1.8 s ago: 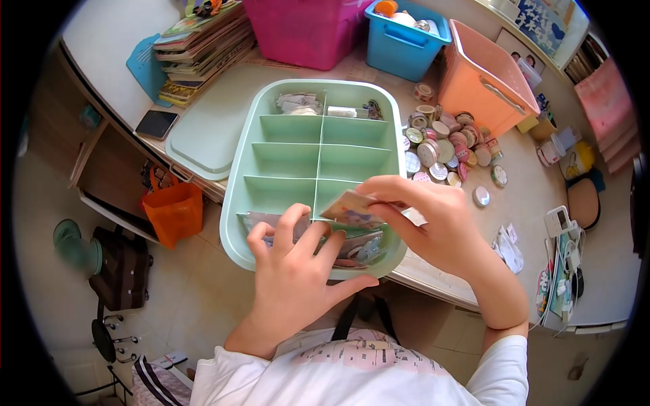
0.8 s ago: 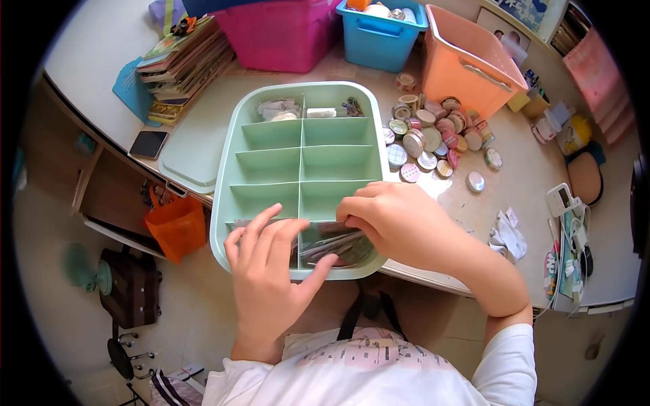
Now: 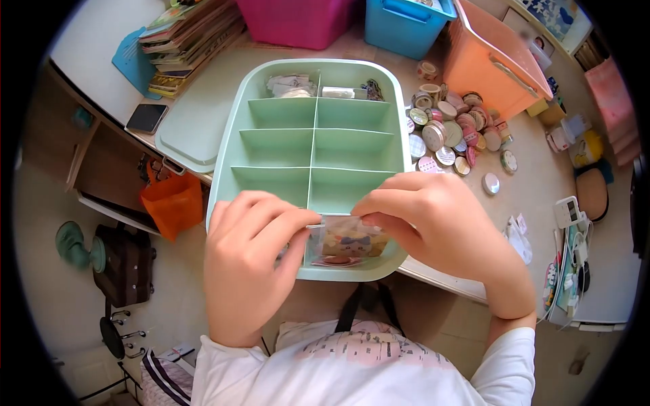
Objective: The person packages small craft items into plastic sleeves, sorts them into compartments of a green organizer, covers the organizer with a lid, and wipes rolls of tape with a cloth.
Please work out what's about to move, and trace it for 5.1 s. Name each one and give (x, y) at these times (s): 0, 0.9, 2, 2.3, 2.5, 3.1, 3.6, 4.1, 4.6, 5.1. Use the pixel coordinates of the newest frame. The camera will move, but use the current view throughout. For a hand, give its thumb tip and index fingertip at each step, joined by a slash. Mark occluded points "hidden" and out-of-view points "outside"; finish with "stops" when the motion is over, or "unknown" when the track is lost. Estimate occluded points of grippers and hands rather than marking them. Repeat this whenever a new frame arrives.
plastic sleeve of colorful stickers: (348, 241) (379, 192) (437, 199) (375, 248) (370, 221) (369, 241) (369, 241) (366, 246) (393, 240) (362, 302)
small clear patterned tape roll: hidden hidden (381, 238) (327, 204) (291, 203) (346, 222) (388, 233) hidden hidden hidden
left hand: (304, 238)/(306, 227) (350, 293)/(351, 261) (364, 250)/(361, 241) (310, 216)/(304, 206) (269, 216)/(260, 205) (324, 231)/(316, 217) (353, 254)/(361, 233) (326, 238)/(331, 235) (324, 237)/(334, 231) (326, 249)/(337, 240)
right hand: (381, 221)/(370, 214) (419, 184)/(412, 165) (473, 178)/(471, 159) (407, 222)/(397, 213) (407, 208)/(396, 197) (387, 242)/(370, 195) (409, 229)/(397, 219) (405, 250)/(404, 247) (547, 203)/(549, 194) (518, 226)/(520, 219)

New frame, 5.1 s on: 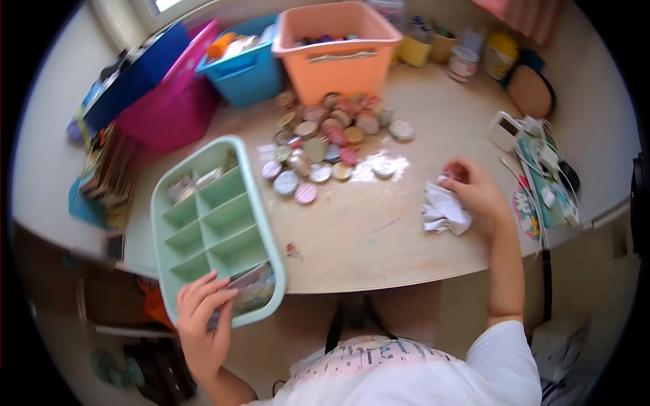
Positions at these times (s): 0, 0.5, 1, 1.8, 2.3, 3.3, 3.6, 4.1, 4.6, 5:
green compartment organizer: (215, 231) (215, 231) (215, 231) (203, 254) (218, 248) (232, 258) (229, 263) (226, 262) (225, 264) (193, 251)
green organizer lid: (140, 228) (140, 228) (140, 228) (140, 228) (140, 228) (157, 217) (161, 214) (165, 203) (166, 207) (72, 213)
small white packet: (445, 182) (226, 301) hidden hidden hidden hidden hidden hidden hidden hidden
left hand: (229, 302)/(229, 295) (244, 328)/(230, 317) (244, 326)/(229, 315) (173, 326)/(163, 304) (167, 321)/(172, 301) (133, 258)/(126, 269) (141, 242)/(130, 251) (157, 223)/(136, 229) (145, 214)/(131, 226) (61, 265)/(57, 261)
right hand: (445, 184)/(445, 175) (255, 288)/(222, 276) (253, 279)/(237, 273) (275, 352)/(255, 288) (282, 319)/(278, 253) (310, 322)/(308, 309) (305, 326)/(307, 312) (308, 326)/(306, 314) (305, 329)/(307, 317) (264, 315)/(259, 300)

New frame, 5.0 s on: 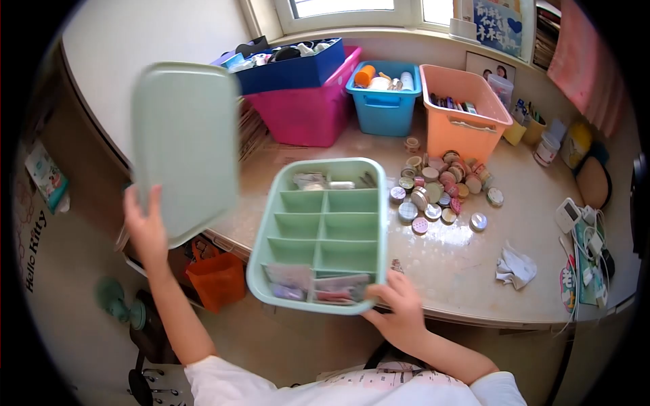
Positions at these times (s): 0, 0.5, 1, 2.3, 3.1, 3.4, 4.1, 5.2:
green compartment organizer: (320, 235) (288, 192) stops
green organizer lid: (186, 150) (212, 245) (427, 306) (439, 297) stops
white wiping cloth: (515, 267) (515, 267) (515, 267) (486, 212) (452, 241) (454, 244) (463, 244) (463, 244)
stack of washi tape rolls: (481, 174) (481, 174) (481, 174) (481, 174) (481, 174) (481, 174) (480, 174) (517, 225)
left hand: (154, 186)/(147, 182) (188, 316)/(199, 295) (375, 403)/(399, 392) (426, 216)/(439, 196) (417, 204)/(419, 162) (423, 207)/(422, 170) (422, 185)/(427, 169) (436, 203)/(450, 191)
right hand: (361, 308)/(368, 293) (308, 240)/(297, 228) (490, 304)/(494, 277) (488, 212)/(486, 206) (453, 258)/(448, 240) (453, 258)/(447, 241) (490, 188)/(472, 154) (510, 240)/(516, 211)

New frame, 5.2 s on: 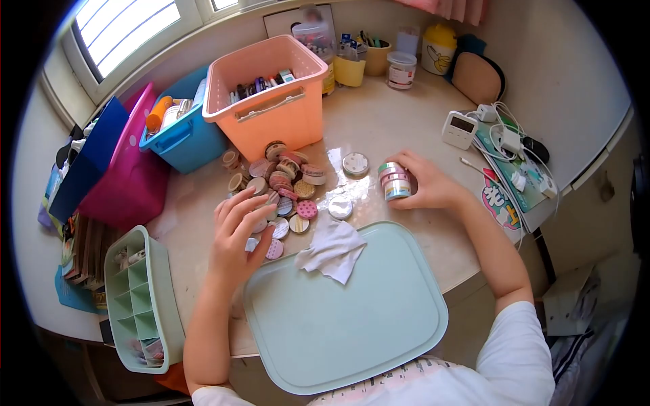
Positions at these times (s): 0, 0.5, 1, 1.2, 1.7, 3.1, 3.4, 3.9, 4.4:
white wiping cloth: (332, 250) (332, 250) (331, 253) (329, 263) (317, 261) (295, 228) (293, 219) (302, 248) (301, 242)
white-labeled washi tape roll: (355, 164) (355, 164) (355, 164) (355, 164) (355, 162) (317, 248) (311, 242) hidden hidden
left hand: (269, 227)/(274, 208) (284, 241)/(286, 219) (315, 265)/(311, 250) (314, 262)/(313, 244) (298, 244)/(300, 236) (310, 249)/(310, 234) (315, 263)/(307, 226) (322, 267)/(306, 234) (314, 266)/(299, 221)
right hand: (394, 204)/(386, 165) (385, 211)/(386, 148) (401, 158)/(395, 157) (393, 151)/(392, 141) (352, 177)/(353, 154) (324, 251)/(306, 224) (320, 260)/(302, 216) (331, 263)/(306, 254) (338, 250)/(311, 244)

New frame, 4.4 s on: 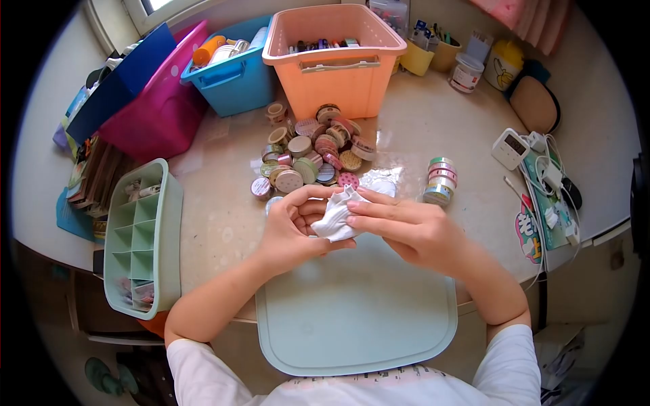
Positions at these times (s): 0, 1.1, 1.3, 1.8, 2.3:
white wiping cloth: (339, 215) (367, 206) (376, 201) (386, 197) (373, 205)
white-labeled washi tape roll: hidden (336, 216) (333, 213) (334, 215) (353, 238)
left hand: (346, 244)/(342, 192) (344, 249)/(326, 195) (346, 247)/(326, 192) (346, 248)/(325, 191) (353, 266)/(339, 216)
right hand: (376, 233)/(353, 220) (387, 190)/(370, 183) (382, 205)/(375, 178) (388, 230)/(388, 170) (382, 234)/(361, 211)

